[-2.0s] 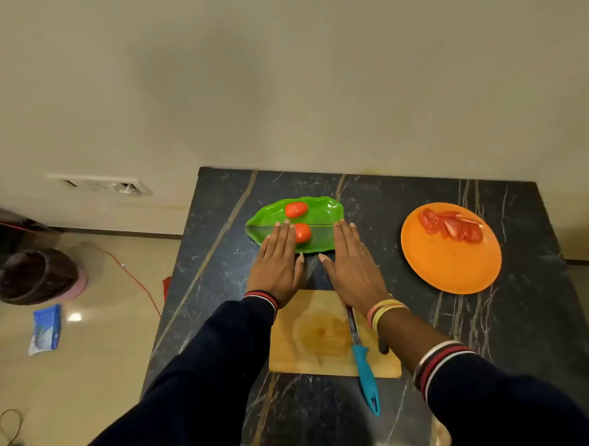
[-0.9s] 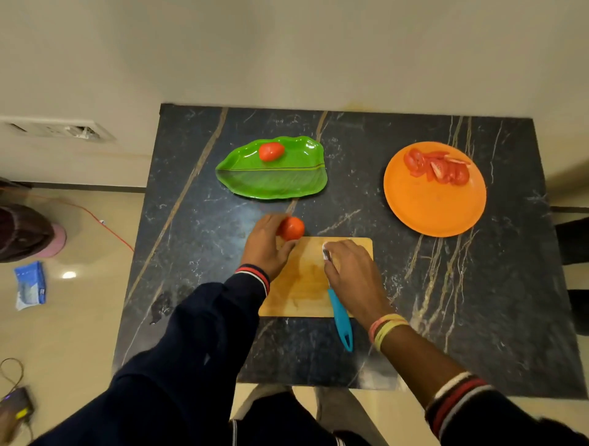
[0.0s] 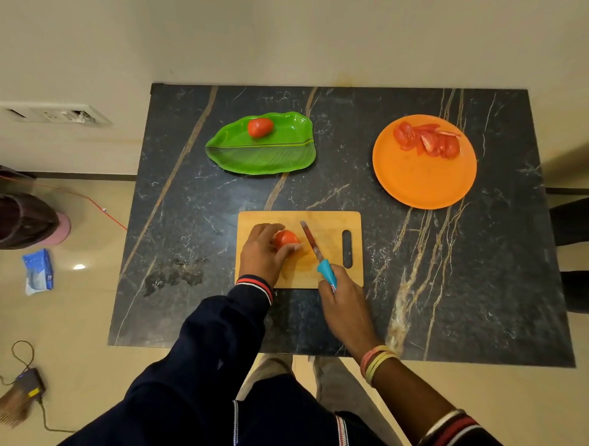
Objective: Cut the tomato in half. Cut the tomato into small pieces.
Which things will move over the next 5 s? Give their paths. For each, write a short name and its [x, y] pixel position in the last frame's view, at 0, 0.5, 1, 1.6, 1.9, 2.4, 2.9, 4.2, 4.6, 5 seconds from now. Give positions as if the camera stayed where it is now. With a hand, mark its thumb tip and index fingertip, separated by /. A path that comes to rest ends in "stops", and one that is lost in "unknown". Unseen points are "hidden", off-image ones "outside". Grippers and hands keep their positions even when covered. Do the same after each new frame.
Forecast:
red tomato: [285, 241] [293, 239] [292, 238] [292, 239] [292, 240] [292, 240] [294, 241] [279, 249] [281, 253] [282, 253]
knife with blue handle: [323, 263] [311, 259] [305, 260] [297, 251] [302, 265] [301, 263] [302, 267] [328, 265] [310, 217] [329, 210]
tomato half with pale core: hidden hidden hidden hidden hidden hidden hidden [306, 234] [303, 235] [322, 230]
left hand: [299, 243]/[282, 226] [291, 251]/[282, 228] [290, 251]/[284, 227] [286, 249]/[286, 229] [286, 247]/[285, 228] [286, 250]/[284, 230] [285, 250]/[284, 232] [284, 261]/[281, 232] [286, 267]/[282, 238] [289, 267]/[282, 237]
right hand: [322, 276]/[326, 261] [311, 276]/[316, 258] [305, 280]/[313, 257] [297, 269]/[308, 248] [302, 284]/[312, 263] [301, 282]/[311, 264] [303, 286]/[312, 267] [322, 282]/[332, 267] [295, 244]/[313, 232] [310, 232]/[334, 229]

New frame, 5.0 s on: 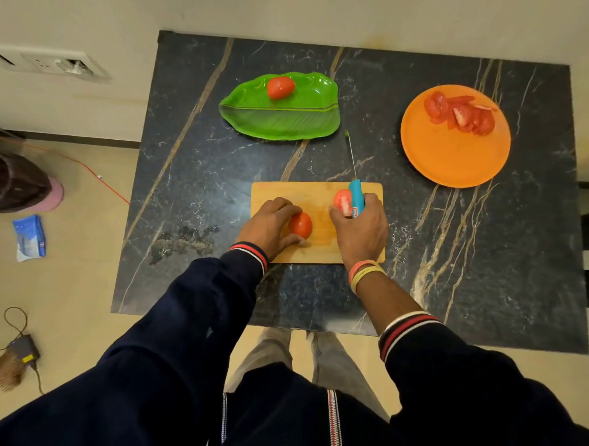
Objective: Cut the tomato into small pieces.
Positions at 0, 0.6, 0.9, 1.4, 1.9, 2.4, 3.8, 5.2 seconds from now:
knife with blue handle: [355, 181] [316, 249] [314, 249] [314, 248] [313, 248] [315, 249] [315, 264] [317, 288]
left hand: [307, 240]/[300, 208] [301, 240]/[296, 215] [304, 240]/[299, 218] [301, 238]/[300, 215] [304, 238]/[300, 213] [303, 236]/[298, 214] [299, 234]/[294, 218] [297, 231]/[295, 219]
right hand: [331, 204]/[356, 202] [319, 268]/[320, 254] [317, 269]/[319, 255] [316, 268]/[320, 253] [315, 267]/[320, 252] [317, 268]/[322, 253] [318, 284]/[314, 276] [321, 307]/[317, 298]

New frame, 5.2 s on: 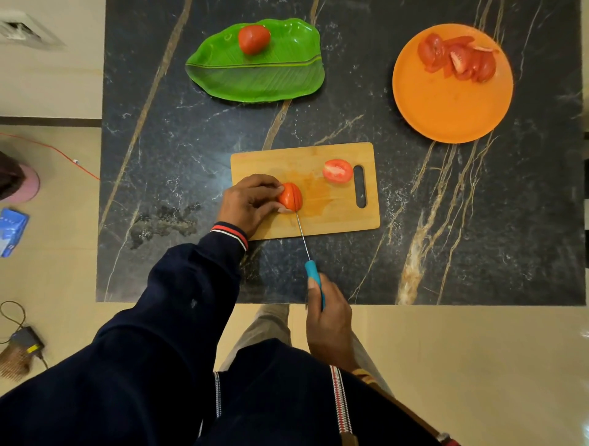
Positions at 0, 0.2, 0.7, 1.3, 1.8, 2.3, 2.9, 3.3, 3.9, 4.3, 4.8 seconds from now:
knife with blue handle: [309, 261] [308, 254] [300, 238] [291, 210] [301, 256] [316, 239] [329, 204] [325, 194] [333, 188] [342, 184] [307, 225]
left hand: [283, 203]/[280, 190] [284, 205]/[279, 191] [283, 205]/[280, 192] [280, 204]/[279, 190] [279, 203]/[279, 189] [278, 207]/[293, 179] [283, 205]/[297, 188] [291, 223]/[284, 184] [279, 214]/[293, 175] [287, 215]/[296, 181] [287, 212]/[280, 186]
right hand: [314, 281]/[310, 271] [313, 275]/[309, 262] [303, 258]/[302, 248] [292, 228]/[297, 217] [303, 277]/[303, 267] [319, 262]/[319, 247] [333, 225]/[334, 210] [331, 214]/[329, 201] [338, 209]/[338, 197] [347, 205]/[347, 196] [316, 243]/[316, 223]

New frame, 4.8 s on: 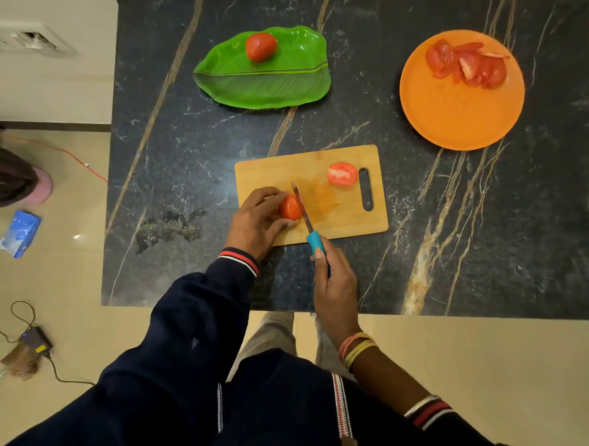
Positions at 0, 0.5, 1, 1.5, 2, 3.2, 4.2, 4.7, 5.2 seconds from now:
knife with blue handle: [312, 233] [309, 234] [303, 219] [314, 250] [306, 243] [309, 261] [333, 245] [327, 236] [330, 239]
left hand: [292, 219]/[286, 193] [289, 220]/[287, 204] [287, 216]/[286, 205] [287, 219]/[285, 204] [288, 216]/[286, 207] [282, 216]/[283, 207] [288, 219]/[284, 194] [294, 219]/[285, 198] [294, 220]/[285, 199]
right hand: [321, 252]/[321, 231] [315, 254]/[318, 232] [306, 239]/[311, 218] [318, 272]/[323, 248] [308, 265]/[315, 242] [311, 283]/[318, 260] [339, 266]/[343, 245] [334, 256]/[337, 235] [338, 257]/[339, 236]

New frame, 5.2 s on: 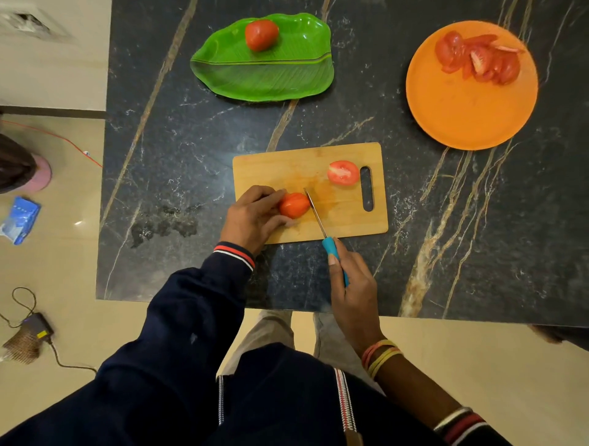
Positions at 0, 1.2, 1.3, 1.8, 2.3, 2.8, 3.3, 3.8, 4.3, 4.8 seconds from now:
knife with blue handle: [328, 238] [312, 238] [312, 238] [313, 239] [314, 237] [306, 216] [311, 228] [326, 263] [315, 246] [309, 243]
left hand: [291, 218]/[283, 196] [292, 212]/[293, 204] [292, 211]/[292, 204] [294, 213]/[292, 202] [292, 208]/[291, 203] [290, 209]/[290, 205] [288, 209]/[292, 204] [288, 211]/[293, 205] [285, 212]/[283, 203] [283, 212]/[283, 205]
right hand: [335, 257]/[337, 236] [316, 261]/[323, 237] [315, 262]/[323, 237] [318, 261]/[324, 237] [318, 260]/[325, 234] [311, 237]/[315, 215] [316, 248]/[320, 225] [331, 286]/[333, 258] [321, 269]/[326, 245] [312, 266]/[320, 241]

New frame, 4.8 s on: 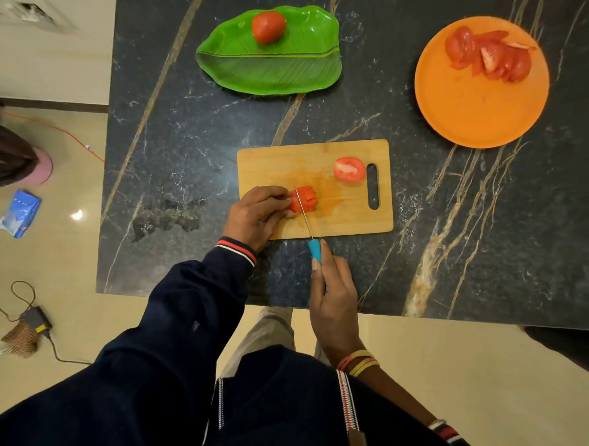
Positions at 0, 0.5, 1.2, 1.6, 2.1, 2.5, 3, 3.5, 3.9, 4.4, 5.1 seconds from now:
knife with blue handle: [313, 240] [304, 220] [307, 228] [314, 243] [322, 246] [323, 240] [316, 238] [336, 237] [336, 236] [304, 236] [304, 236]
left hand: [287, 208]/[287, 201] [286, 208]/[288, 201] [286, 209]/[287, 202] [286, 210]/[285, 202] [301, 216]/[287, 180] [299, 216]/[290, 176] [296, 212]/[288, 192] [314, 209]/[305, 181] [317, 208]/[320, 174] [284, 214]/[282, 199] [285, 210]/[284, 204]
right hand: [317, 263]/[324, 238] [308, 241]/[315, 217] [311, 248]/[317, 225] [319, 266]/[325, 242] [325, 268]/[332, 245] [326, 262]/[334, 240] [321, 259]/[328, 238] [336, 259]/[346, 239] [337, 259]/[347, 237] [308, 258]/[316, 234] [306, 258]/[316, 235]

